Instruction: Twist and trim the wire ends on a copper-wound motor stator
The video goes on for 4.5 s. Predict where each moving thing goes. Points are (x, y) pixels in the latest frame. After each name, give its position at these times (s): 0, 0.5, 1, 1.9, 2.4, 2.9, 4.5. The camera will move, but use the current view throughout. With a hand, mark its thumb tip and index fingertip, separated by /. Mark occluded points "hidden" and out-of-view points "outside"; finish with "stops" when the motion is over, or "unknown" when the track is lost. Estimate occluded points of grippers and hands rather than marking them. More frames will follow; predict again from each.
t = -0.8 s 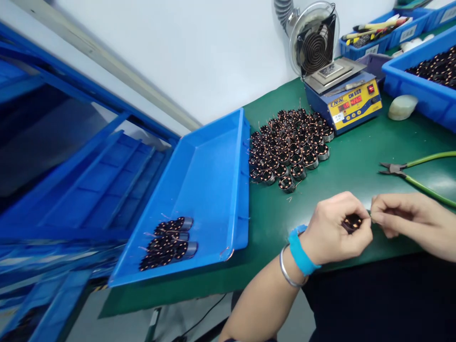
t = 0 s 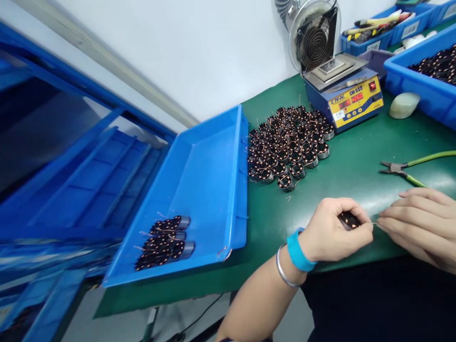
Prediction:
copper-wound motor stator: (349, 221) (350, 221) (358, 228) (342, 201) (358, 190) (375, 195) (383, 154)
left hand: (380, 237)/(366, 234) (387, 239)/(367, 234) (376, 238)/(371, 239) (362, 209)/(337, 176) (349, 184)/(356, 182) (361, 186)/(345, 207) (299, 168)/(309, 188)
right hand: (386, 227)/(375, 231) (387, 230)/(370, 231) (375, 223)/(389, 241) (364, 220)/(360, 207) (351, 202)/(353, 183) (371, 200)/(368, 181) (367, 172)/(372, 140)

